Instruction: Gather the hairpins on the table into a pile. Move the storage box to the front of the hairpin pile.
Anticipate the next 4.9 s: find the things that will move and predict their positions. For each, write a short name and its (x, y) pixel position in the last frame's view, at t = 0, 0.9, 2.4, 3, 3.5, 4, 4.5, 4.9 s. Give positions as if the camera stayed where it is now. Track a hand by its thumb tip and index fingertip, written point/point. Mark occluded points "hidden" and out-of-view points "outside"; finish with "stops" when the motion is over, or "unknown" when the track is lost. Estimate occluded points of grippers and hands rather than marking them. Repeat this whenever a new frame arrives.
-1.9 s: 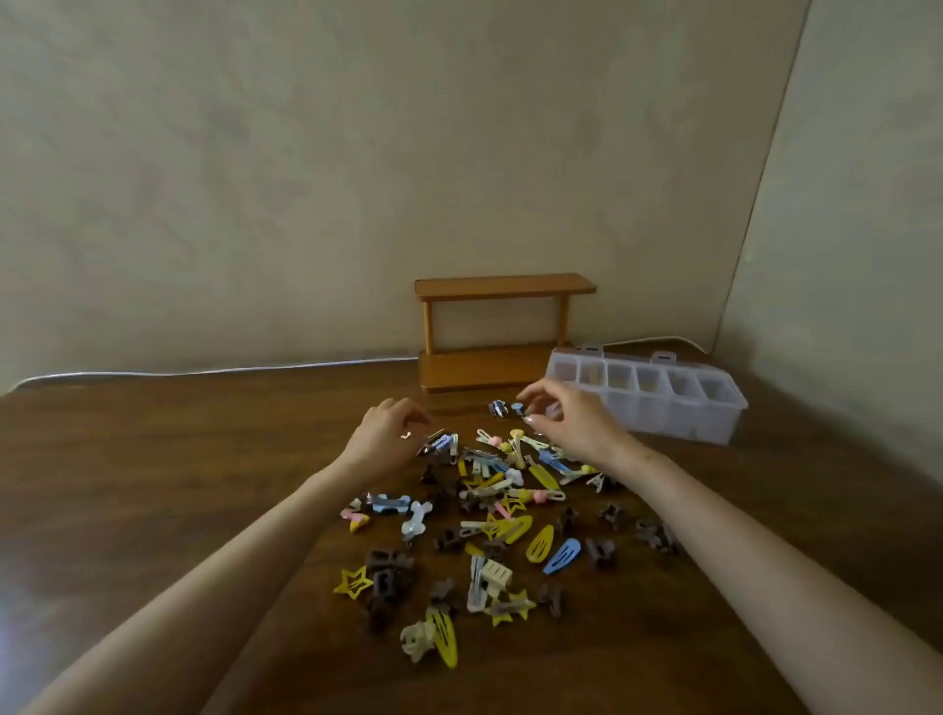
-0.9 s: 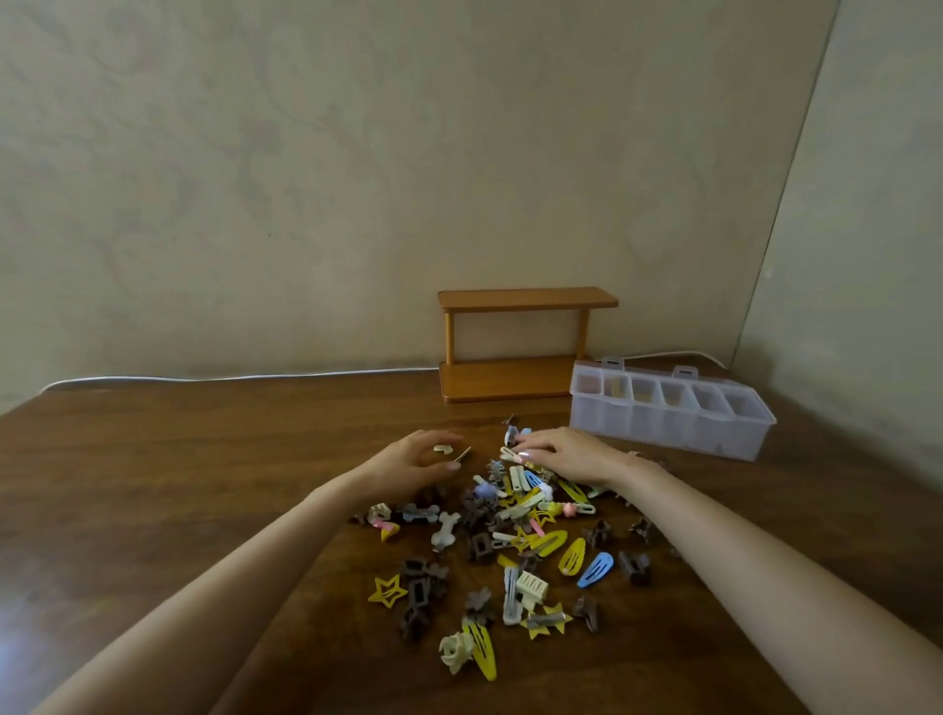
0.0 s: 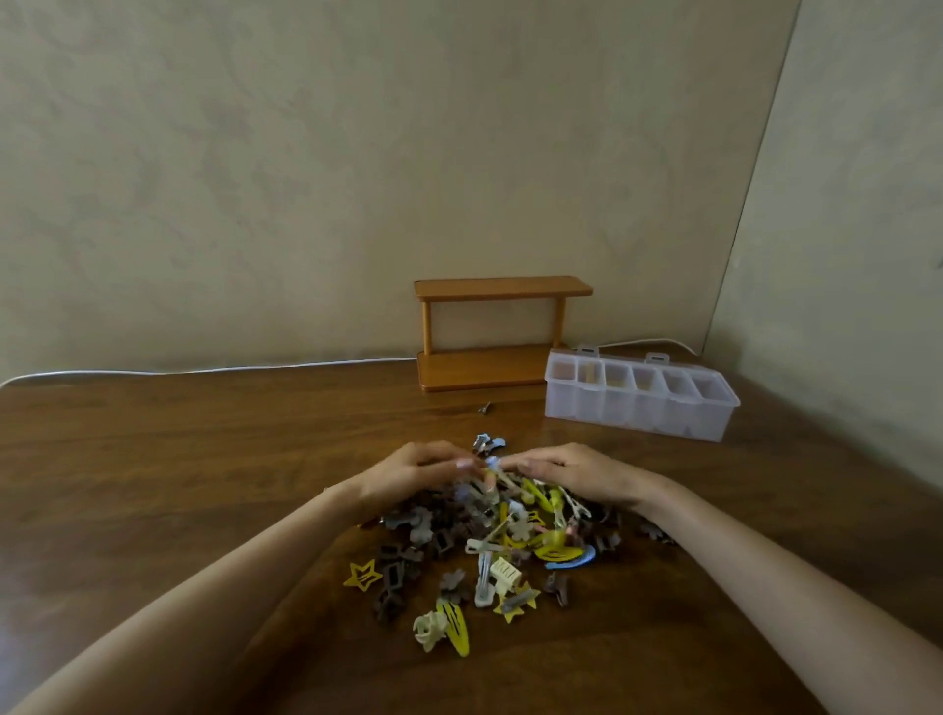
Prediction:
pile of assorted hairpins: (486, 534) (488, 540) (473, 544) (480, 536) (487, 546) (497, 557) stops
clear plastic compartment box: (639, 395) (639, 395) (639, 395) (639, 395) (615, 402) (551, 429) (533, 435) (488, 425)
left hand: (473, 467)/(489, 470) (512, 399)/(523, 434) (395, 674)/(421, 486) (462, 439)/(446, 423) (525, 440)/(531, 458) (455, 428)/(466, 449) (446, 449)/(440, 423) (404, 441)/(397, 431)
right hand: (514, 461)/(494, 461) (653, 519)/(630, 477) (598, 580)/(552, 460) (597, 425)/(614, 371) (605, 411)/(575, 389) (558, 432)/(517, 412) (542, 440)/(514, 422) (513, 449)/(508, 438)

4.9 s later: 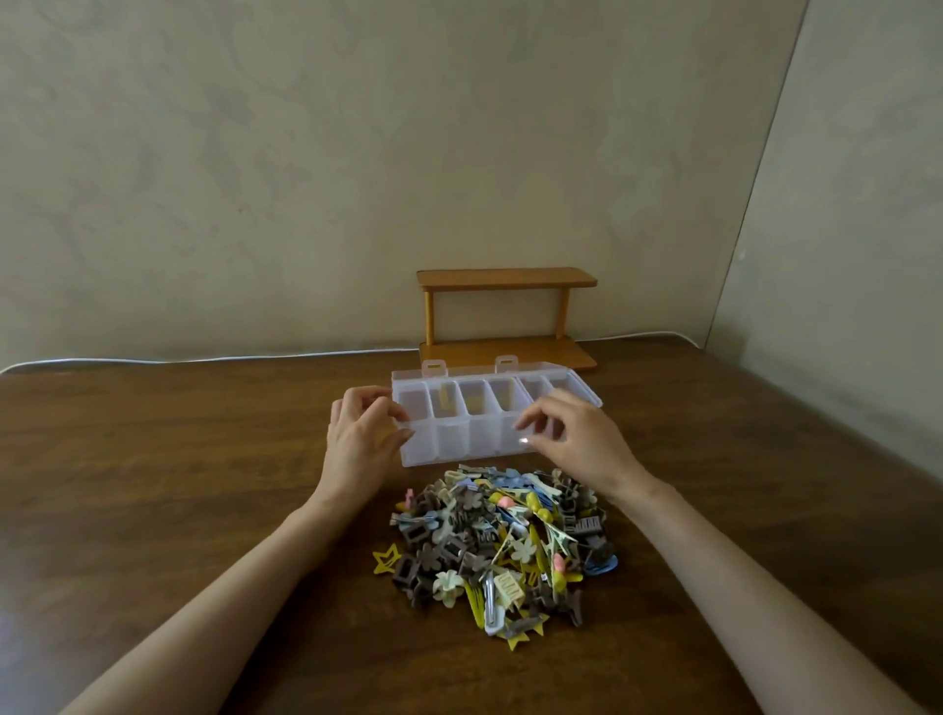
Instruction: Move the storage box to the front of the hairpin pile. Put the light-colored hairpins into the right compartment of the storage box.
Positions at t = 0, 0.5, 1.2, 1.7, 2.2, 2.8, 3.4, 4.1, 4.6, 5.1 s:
pale cream hairpin: hidden (546, 482) (577, 384) (577, 445) hidden hidden hidden hidden hidden hidden
cream hairpin with yellow ornament: hidden hidden hidden hidden hidden (510, 489) (509, 485) (585, 381) (570, 401) (570, 401)
left hand: (409, 430)/(402, 420) (395, 426)/(399, 423) (409, 429)/(407, 413) (416, 433)/(401, 407) (420, 433)/(408, 401) (448, 467)/(452, 466) (460, 468)/(459, 465) (473, 474)/(478, 465) (481, 470)/(498, 464) (487, 480)/(500, 478)
right hand: (519, 439)/(514, 428) (540, 495)/(559, 486) (591, 392)/(594, 385) (595, 400)/(589, 391) (525, 489)/(516, 473) (517, 486)/(524, 481) (519, 490)/(527, 486) (615, 382)/(611, 388) (561, 433)/(562, 429) (557, 518)/(569, 502)

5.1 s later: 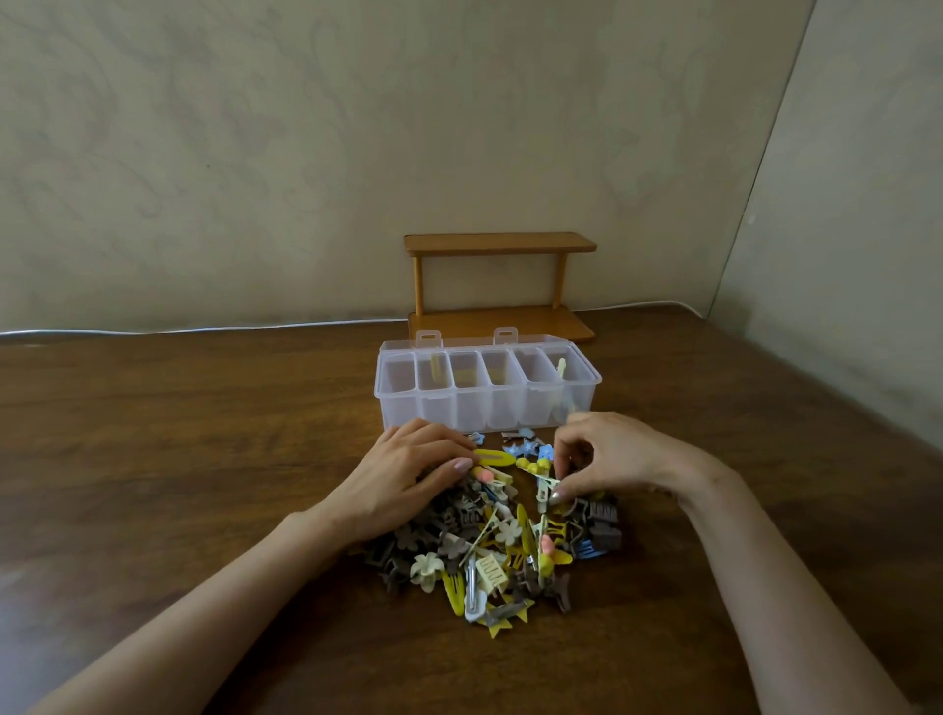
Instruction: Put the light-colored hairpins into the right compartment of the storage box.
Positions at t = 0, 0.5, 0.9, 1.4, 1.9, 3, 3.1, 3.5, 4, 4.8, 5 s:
cream hairpin with yellow beads: (538, 472) (568, 354) (565, 368) hidden hidden hidden hidden hidden hidden hidden hidden
cream hairpin with yellow flower: (544, 482) (544, 482) (544, 482) (544, 482) (540, 498) (541, 494) (536, 493) (539, 413) (567, 364) hidden hidden
left hand: (470, 458)/(486, 455) (471, 459)/(487, 451) (470, 459)/(489, 450) (470, 460)/(490, 450) (468, 458)/(487, 445) (519, 482)/(512, 464) (514, 483)/(510, 465) (523, 416)/(506, 415) (577, 344)/(553, 352) (471, 445)/(474, 442) (467, 445)/(474, 446)
right hand: (545, 496)/(559, 479) (588, 373)/(592, 372) (580, 358)/(594, 358) (544, 468)/(528, 466) (532, 502)/(524, 496) (566, 424)/(562, 423) (572, 415)/(568, 416) (613, 392)/(607, 387) (617, 392)/(607, 388) (540, 445)/(532, 440) (534, 462)/(523, 454)

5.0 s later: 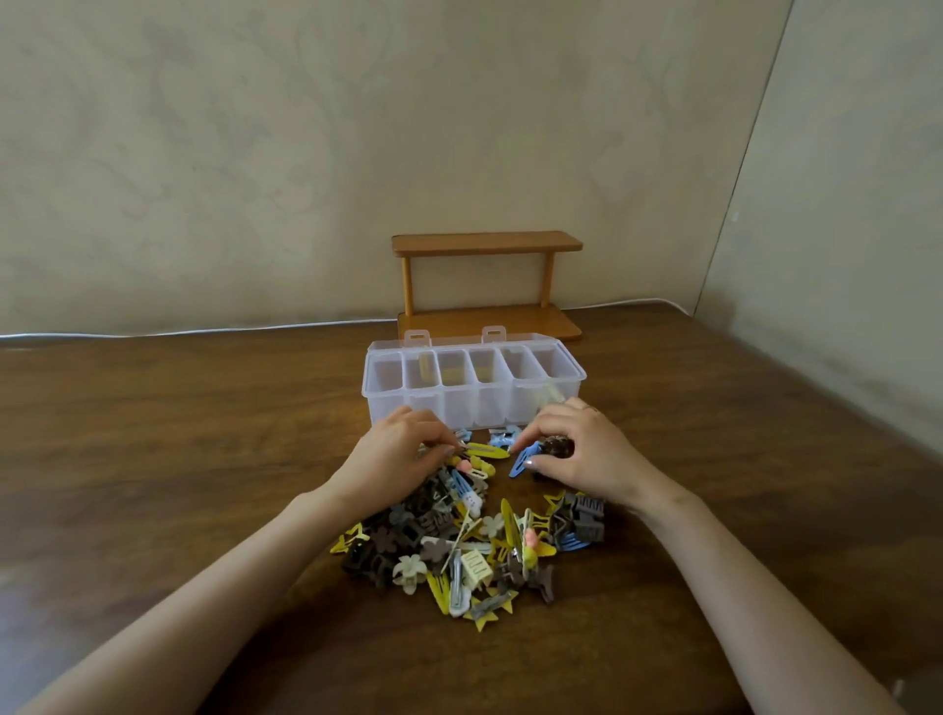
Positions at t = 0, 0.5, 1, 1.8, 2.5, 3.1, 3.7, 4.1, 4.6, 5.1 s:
hairpin with pink and yellow beads: (466, 467) (466, 467) (466, 467) (507, 432) (558, 341) hidden hidden hidden hidden hidden
cream hairpin with yellow bow: hidden hidden hidden (473, 449) (502, 431) (505, 411) (543, 375) (562, 339) (551, 373) (551, 373)
yellow snap clip: (488, 451) (488, 451) (488, 451) (488, 451) (488, 451) (488, 451) (488, 451) (493, 456) (492, 450) (504, 364)
left hand: (454, 443)/(462, 444) (447, 455)/(454, 461) (460, 467)/(461, 458) (462, 446)/(475, 431) (476, 424)/(468, 423) (477, 405)/(474, 408) (469, 404)/(472, 400) (466, 441)/(488, 428) (468, 445)/(477, 435) (490, 369)/(482, 361)
right hand: (520, 458)/(510, 451) (518, 459)/(519, 451) (512, 460)/(507, 452) (522, 435)/(530, 431) (564, 341)/(580, 349) (521, 420)/(517, 407) (553, 392)/(559, 385) (565, 346)/(579, 349) (600, 365)/(596, 375) (587, 377)/(579, 389)

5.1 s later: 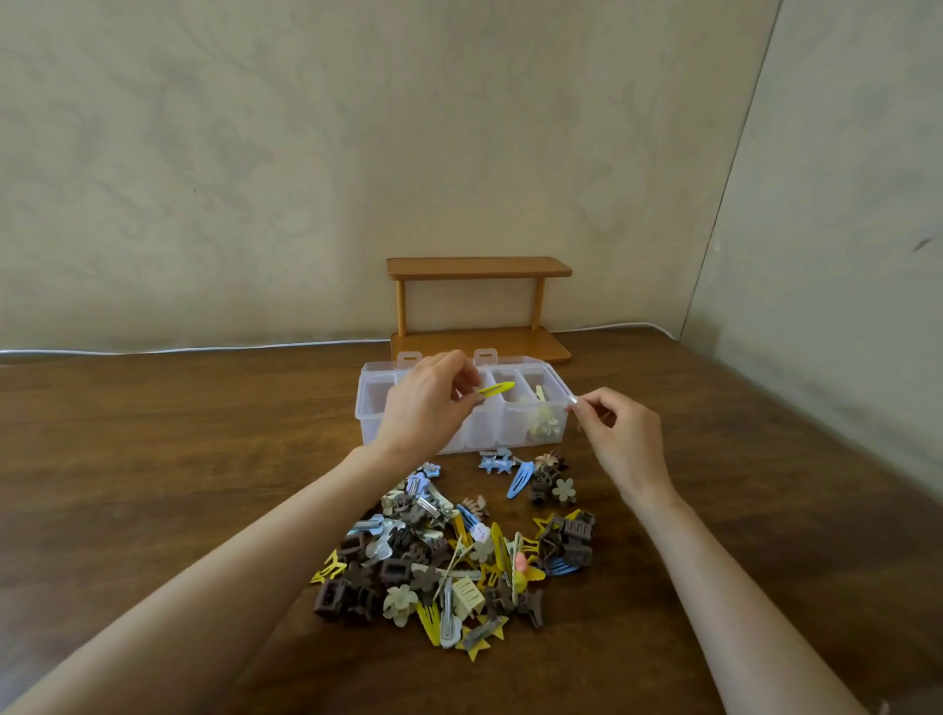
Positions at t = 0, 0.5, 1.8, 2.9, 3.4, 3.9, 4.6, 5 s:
blue snap clip: (520, 479) (520, 479) (522, 485) (503, 382) (511, 424) stops
small light blue hairpin: hidden hidden hidden (491, 454) (491, 454) (489, 455) (486, 455) (476, 396)
left hand: (482, 393)/(474, 385) (513, 375)/(500, 371) (523, 494)/(540, 458) (499, 361)/(497, 352) (504, 356)/(503, 343) (500, 428)/(498, 419) (484, 451)/(478, 445) (464, 399)/(455, 397)
right hand: (576, 402)/(569, 413) (573, 402)/(566, 412) (564, 407)/(561, 421) (565, 407)/(559, 416) (559, 406)/(555, 417) (543, 422)/(540, 430) (517, 452)/(519, 442) (520, 456)/(521, 453)

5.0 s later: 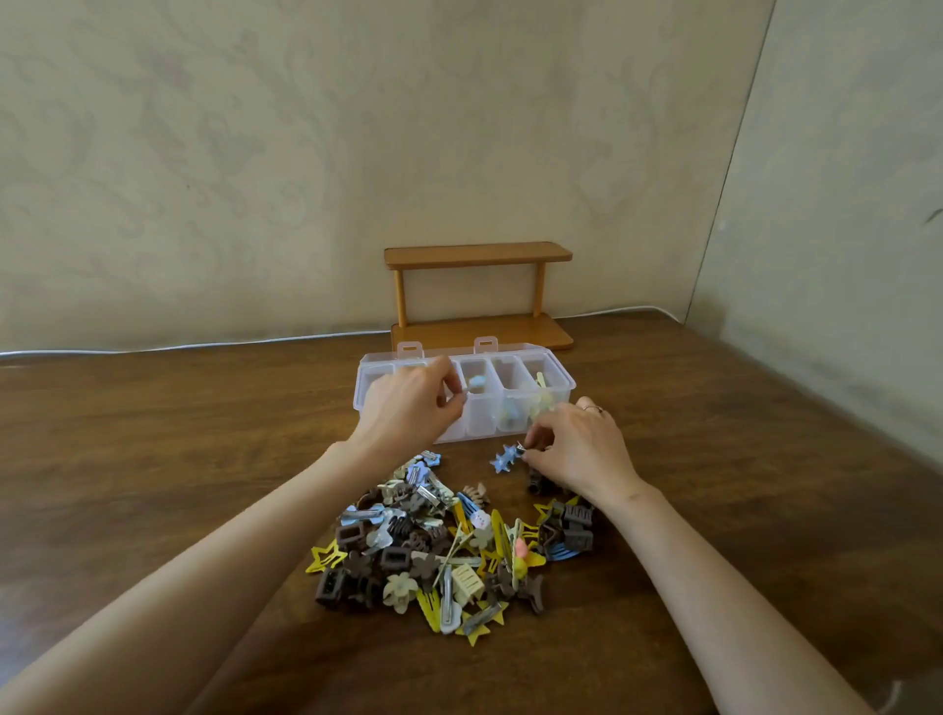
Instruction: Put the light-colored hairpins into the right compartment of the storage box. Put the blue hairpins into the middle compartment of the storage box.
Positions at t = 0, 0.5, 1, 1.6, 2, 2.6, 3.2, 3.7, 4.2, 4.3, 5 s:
gray-blue metal hairpin: (523, 448) (521, 441) (521, 419) (503, 387) hidden hidden hidden hidden hidden hidden hidden
blue star hairpin: (505, 458) (505, 458) (511, 459) (471, 434) (450, 387) (471, 378) (482, 418) stops
yellow star clip: (547, 510) (547, 510) (547, 510) (547, 510) (547, 510) (547, 510) (547, 510) (547, 510) (558, 507) (555, 496) (480, 366)
left hand: (462, 387)/(454, 385) (470, 368)/(462, 370) (515, 459)/(502, 445) (484, 430)/(472, 423) (448, 390)/(441, 383) (460, 369)/(465, 361) (491, 367)/(494, 360) (537, 484)/(542, 461) (552, 519)/(555, 482) (550, 516)/(546, 479) (482, 373)/(473, 372)
right hand: (520, 443)/(522, 439) (525, 436)/(529, 438) (531, 423)/(530, 423) (516, 388)/(522, 395) (490, 363)/(503, 373) (550, 402)/(548, 409) (544, 402)/(542, 405) (549, 407)/(548, 420) (547, 408)/(547, 419) (547, 407)/(546, 418) (543, 408)/(537, 413)

